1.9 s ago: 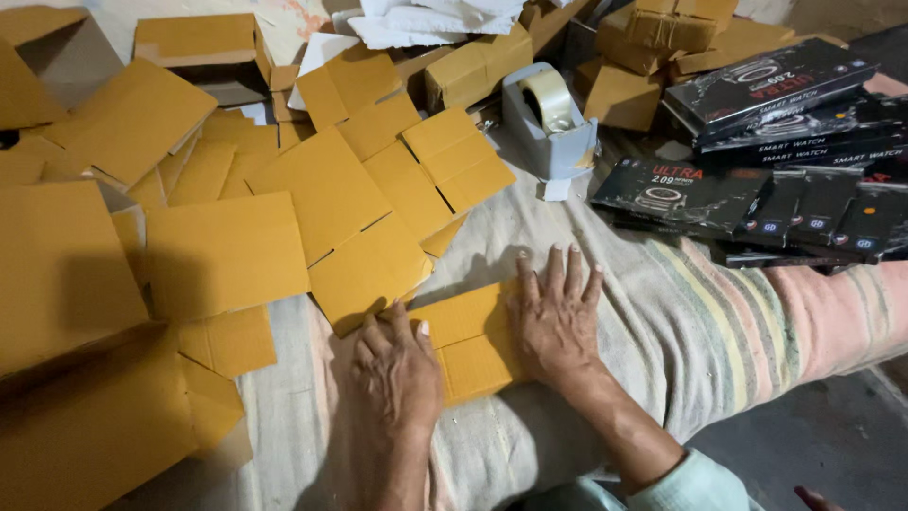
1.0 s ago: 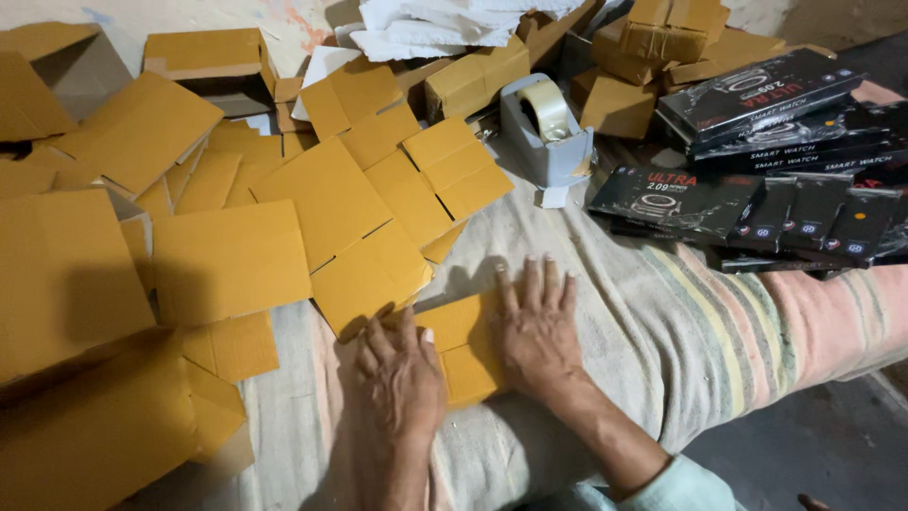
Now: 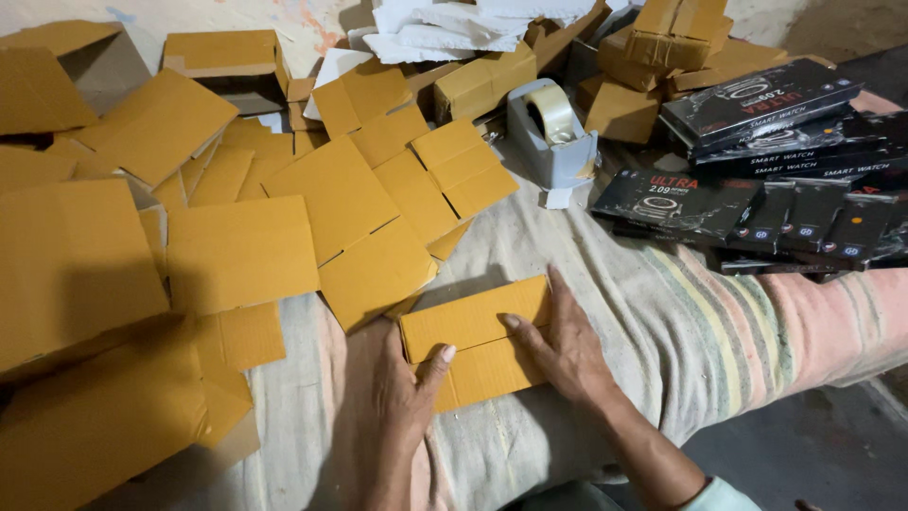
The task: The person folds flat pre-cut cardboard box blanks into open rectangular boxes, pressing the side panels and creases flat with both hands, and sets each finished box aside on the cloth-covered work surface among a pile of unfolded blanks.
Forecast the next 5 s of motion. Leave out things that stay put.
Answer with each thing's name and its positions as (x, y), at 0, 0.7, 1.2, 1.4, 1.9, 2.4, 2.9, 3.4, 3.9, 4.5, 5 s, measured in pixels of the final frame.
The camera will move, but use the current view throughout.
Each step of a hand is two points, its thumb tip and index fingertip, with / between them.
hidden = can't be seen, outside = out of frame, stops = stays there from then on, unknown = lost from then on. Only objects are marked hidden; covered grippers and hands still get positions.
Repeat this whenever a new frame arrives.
yellow-brown cardboard box: (478, 345) (487, 356) (475, 371) (479, 368) (482, 371) (485, 372) (476, 368) (479, 368) (478, 369) (492, 369) (524, 378)
left hand: (449, 349)/(397, 325) (425, 394)/(423, 363) (437, 341)/(414, 316) (444, 331)/(418, 324) (445, 321)/(427, 330) (451, 326)/(427, 323) (456, 361)/(424, 325) (455, 367)/(436, 325) (467, 359)/(438, 322) (461, 359)/(404, 333) (390, 366)/(421, 342)
right hand: (511, 319)/(553, 263) (564, 368)/(549, 340) (488, 333)/(502, 293) (501, 316)/(517, 285) (475, 324)/(497, 312) (469, 330)/(485, 293) (489, 360)/(504, 304) (496, 360)/(506, 305) (480, 361)/(493, 306) (533, 345)/(569, 292) (579, 352)/(589, 306)

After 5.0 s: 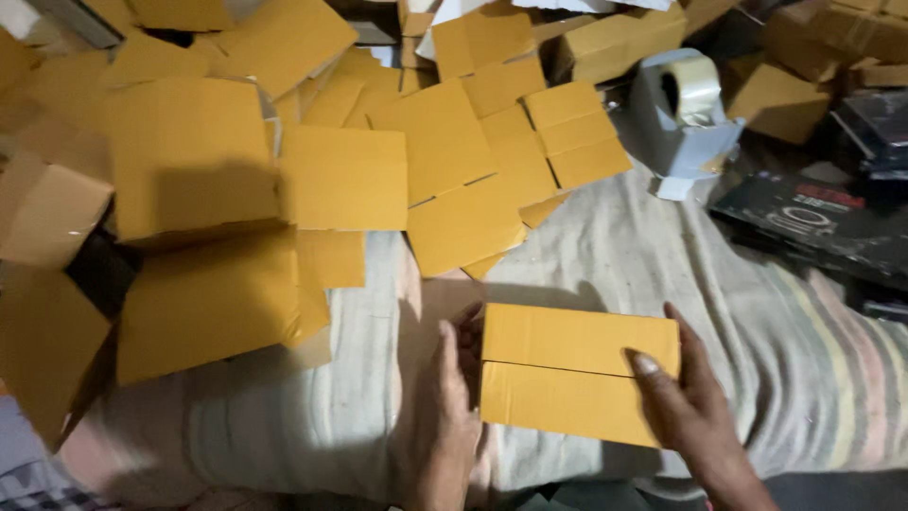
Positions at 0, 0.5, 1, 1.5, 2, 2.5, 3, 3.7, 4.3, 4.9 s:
yellow-brown foldable cardboard box: (445, 176) (445, 176) (454, 160) (507, 236) (609, 328) (599, 321) (619, 289) (648, 301) (674, 302) (694, 303)
left hand: (450, 326)/(482, 311) (479, 332)/(490, 318) (422, 248)/(438, 254) (402, 347)/(409, 338) (398, 338)/(405, 338) (451, 297)/(470, 262) (429, 286)/(436, 219) (687, 366)/(653, 364) (700, 339)/(666, 259) (703, 381)/(638, 294)
right hand: (649, 364)/(668, 319) (369, 417)/(353, 374) (570, 424)/(552, 401) (642, 396)/(628, 375) (712, 362)/(709, 334) (679, 372)/(674, 318) (733, 397)/(740, 326) (718, 357)/(719, 309) (704, 379)/(732, 318) (681, 375)/(669, 321)

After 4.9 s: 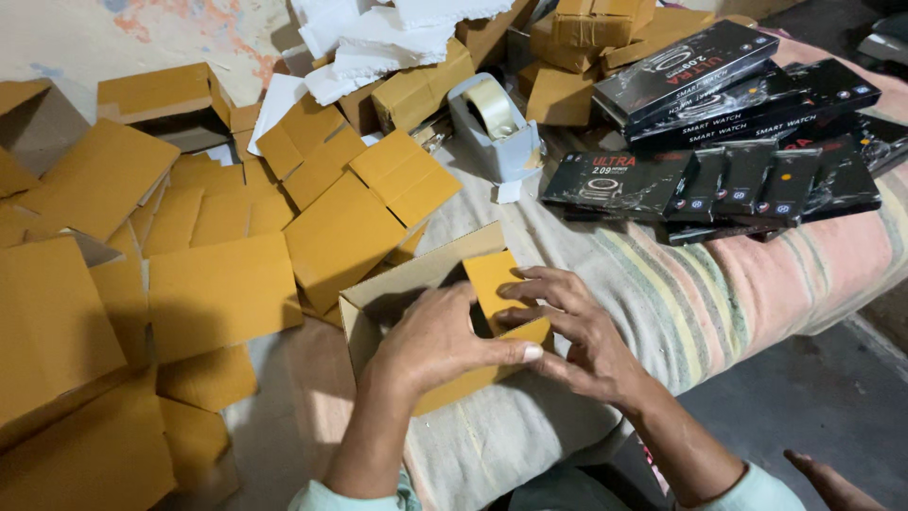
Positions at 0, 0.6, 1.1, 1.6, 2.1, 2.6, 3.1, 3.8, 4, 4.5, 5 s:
left hand: (538, 362)/(486, 302) (411, 407)/(319, 352) (419, 401)/(344, 347) (439, 386)/(409, 339) (387, 366)/(396, 339) (406, 350)/(329, 289) (389, 358)/(361, 314) (393, 373)/(390, 339) (402, 374)/(397, 337) (413, 353)/(398, 333) (403, 308)/(375, 281)
right hand: (526, 362)/(507, 318) (522, 368)/(502, 304) (494, 287)/(483, 259) (489, 330)/(463, 239) (526, 314)/(519, 313) (521, 308)/(535, 204) (517, 277)/(509, 249) (451, 341)/(481, 265) (410, 365)/(418, 288) (459, 326)/(472, 263) (465, 328)/(471, 265)

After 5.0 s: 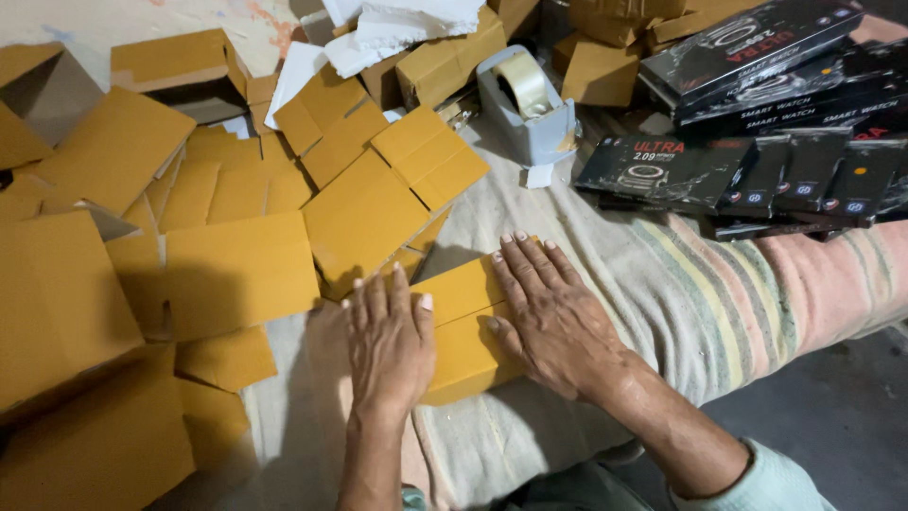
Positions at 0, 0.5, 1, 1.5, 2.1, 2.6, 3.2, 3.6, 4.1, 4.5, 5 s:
left hand: (425, 296)/(396, 265) (456, 288)/(439, 267) (435, 288)/(429, 294) (442, 278)/(435, 288) (413, 304)/(388, 267) (425, 303)/(392, 270) (453, 300)/(424, 261) (453, 298)/(430, 263) (431, 281)/(421, 277) (502, 408)/(448, 296) (471, 391)/(429, 315)
right hand: (493, 322)/(501, 254) (485, 290)/(488, 243) (460, 290)/(472, 273) (472, 282)/(486, 268) (508, 270)/(513, 214) (514, 276)/(522, 215) (474, 296)/(475, 236) (482, 289)/(476, 240) (480, 275)/(505, 246) (473, 367)/(465, 283) (527, 350)/(504, 282)

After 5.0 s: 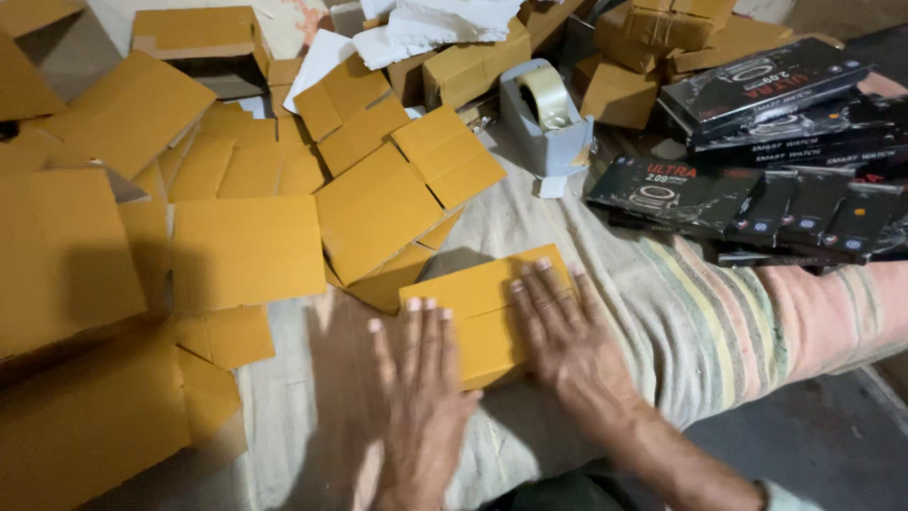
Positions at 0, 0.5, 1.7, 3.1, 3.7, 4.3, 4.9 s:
left hand: (474, 389)/(442, 310) (475, 389)/(445, 311) (454, 287)/(425, 288) (483, 395)/(440, 301) (485, 385)/(455, 293) (487, 385)/(460, 294) (457, 310)/(430, 273)
right hand: (535, 352)/(520, 284) (549, 352)/(534, 285) (492, 284)/(513, 260) (525, 343)/(522, 265) (500, 355)/(491, 281) (512, 348)/(489, 279) (521, 287)/(529, 242)

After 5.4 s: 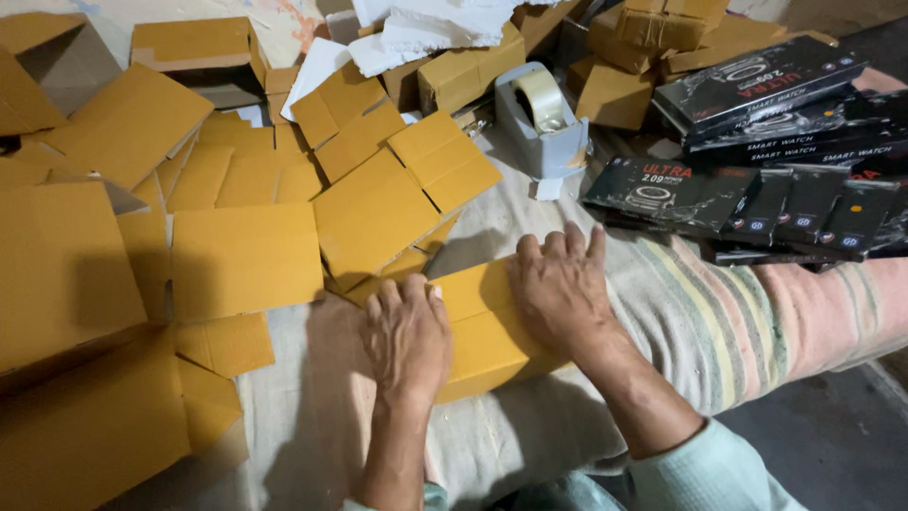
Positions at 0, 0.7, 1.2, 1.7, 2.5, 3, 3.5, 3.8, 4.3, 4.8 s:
yellow-brown foldable cardboard box: (485, 325) (490, 325) (487, 328) (485, 326) (487, 326) (489, 327) (471, 276) (473, 335) (466, 335) (479, 337)
left hand: (440, 290)/(423, 287) (449, 268)/(435, 287) (442, 281)/(410, 266) (461, 295)/(413, 257) (464, 324)/(432, 276) (430, 330)/(422, 320) (441, 344)/(364, 275) (453, 419)/(437, 357) (418, 360)/(362, 308) (425, 375)/(413, 329)
right hand: (511, 266)/(529, 247) (479, 258)/(502, 266) (491, 273)/(516, 226) (488, 293)/(518, 230) (499, 312)/(518, 246) (527, 300)/(570, 248) (540, 329)/(547, 227) (548, 392)/(528, 319) (541, 333)/(559, 267) (514, 326)/(533, 269)

